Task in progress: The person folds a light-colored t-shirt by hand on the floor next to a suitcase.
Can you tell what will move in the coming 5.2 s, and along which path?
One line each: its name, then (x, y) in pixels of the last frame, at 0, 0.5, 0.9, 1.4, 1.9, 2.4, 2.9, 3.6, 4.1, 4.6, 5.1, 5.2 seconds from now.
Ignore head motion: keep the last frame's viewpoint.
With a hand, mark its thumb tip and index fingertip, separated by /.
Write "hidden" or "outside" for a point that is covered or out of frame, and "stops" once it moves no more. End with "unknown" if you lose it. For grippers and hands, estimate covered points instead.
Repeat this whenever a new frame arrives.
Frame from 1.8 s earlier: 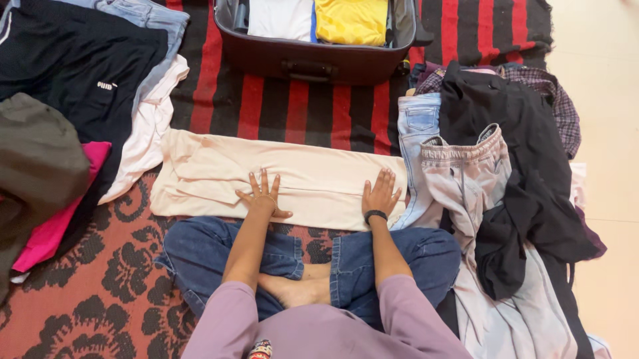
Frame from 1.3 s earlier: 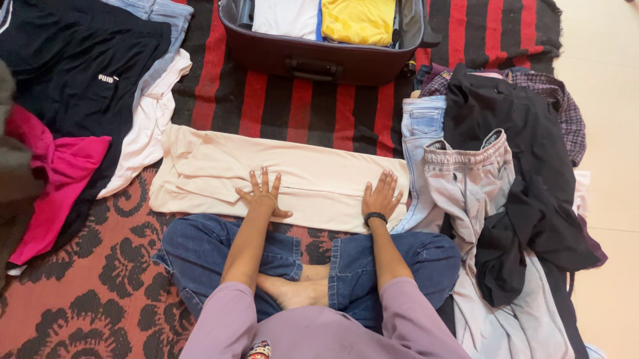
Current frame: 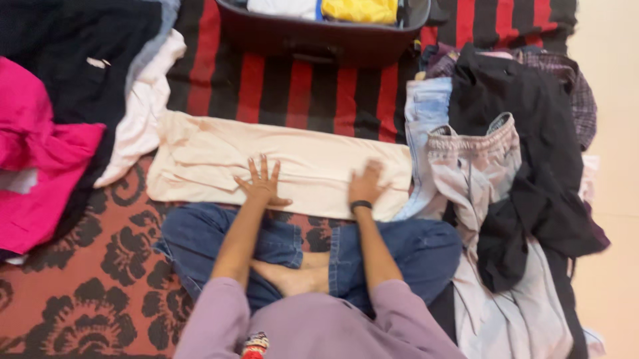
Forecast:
cream t-shirt: (280, 166) (280, 166) (280, 166) (280, 166) (289, 164) (276, 165) (253, 156) (252, 158) (297, 169) (296, 167) (287, 168) (285, 166)
left hand: (290, 207)/(277, 164) (325, 213)/(327, 187) stops
right hand: (354, 171)/(373, 158) (404, 164)/(418, 164) (399, 165)/(417, 168) (401, 165)/(415, 170) (405, 165)/(413, 168) (374, 150)/(381, 142) (343, 161)/(347, 153) (338, 163)/(349, 160) (384, 178)/(394, 175) (337, 180)/(353, 159) (334, 185)/(347, 164) (332, 188)/(345, 167)

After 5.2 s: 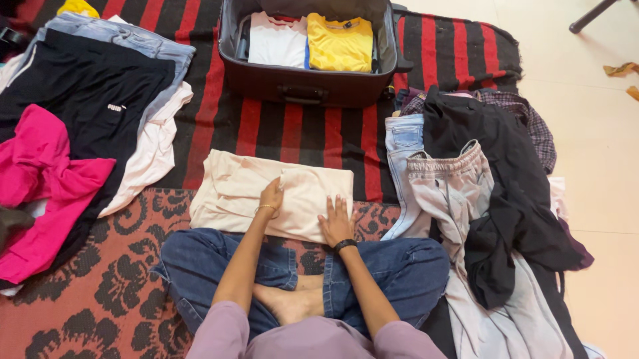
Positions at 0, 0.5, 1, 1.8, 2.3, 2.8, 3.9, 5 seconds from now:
left hand: (284, 186)/(283, 174) (288, 207)/(271, 203) (274, 201)/(269, 198) (283, 192)/(278, 170) (276, 190)/(271, 174) (287, 173)/(272, 175) (274, 179)/(270, 161) (277, 216)/(267, 218)
right hand: (319, 216)/(330, 195) (303, 233)/(306, 206) (300, 230)/(303, 204) (315, 213)/(329, 194) (316, 210)/(330, 192) (315, 209)/(330, 192) (326, 184)/(339, 168) (316, 207)/(335, 192)

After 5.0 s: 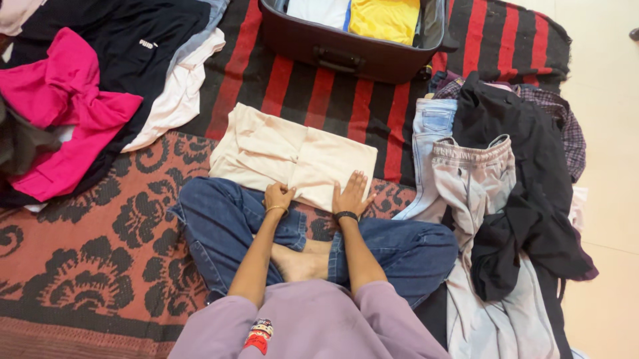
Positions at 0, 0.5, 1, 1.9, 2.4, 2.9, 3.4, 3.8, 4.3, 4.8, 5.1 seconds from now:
cream t-shirt: (295, 160) (294, 165) (295, 163) (299, 161) (297, 160) (296, 156) (295, 155) (295, 158) (299, 160) (289, 157) (263, 145)
left hand: (297, 187)/(287, 188) (292, 185)/(285, 188) (290, 188)/(283, 186) (295, 189)/(288, 185) (290, 188)/(286, 183) (299, 173)/(290, 168) (309, 178)/(305, 160) (359, 209)/(346, 201) (365, 205)/(348, 199) (342, 188)/(334, 186) (293, 163)/(292, 151)
right hand: (336, 184)/(357, 172) (312, 194)/(327, 173) (340, 188)/(361, 177) (342, 188)/(362, 177) (343, 186)/(363, 173) (341, 184)/(361, 171) (367, 168)/(384, 163) (363, 172)/(370, 174) (361, 168)/(369, 146) (357, 154)/(366, 134) (311, 116)/(317, 99)

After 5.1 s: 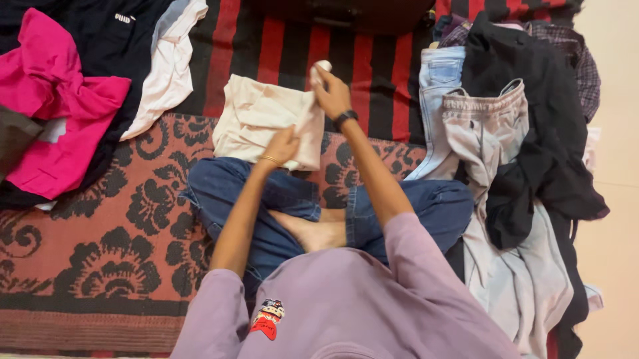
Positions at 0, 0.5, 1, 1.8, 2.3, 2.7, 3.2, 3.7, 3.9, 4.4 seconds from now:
cream t-shirt: (271, 122) (246, 117) (242, 121) (316, 89) (313, 137) (318, 136) (330, 138) (330, 138) (330, 138) (330, 144)
left hand: (298, 137)/(296, 125) (223, 135)/(222, 128) (227, 149)/(202, 136) (258, 135)/(271, 134) (288, 139)/(272, 128) (283, 142)/(274, 125) (314, 145)/(312, 121) (310, 153)/(302, 129) (308, 163)/(292, 138) (303, 161)/(284, 157)
right hand: (314, 86)/(319, 67) (239, 85)/(238, 63) (279, 126)/(288, 138) (317, 116)/(313, 108) (346, 143)/(355, 131) (356, 150)/(362, 142) (328, 137)/(347, 119) (336, 154)/(351, 134) (344, 166)/(356, 147) (354, 156)/(364, 153)

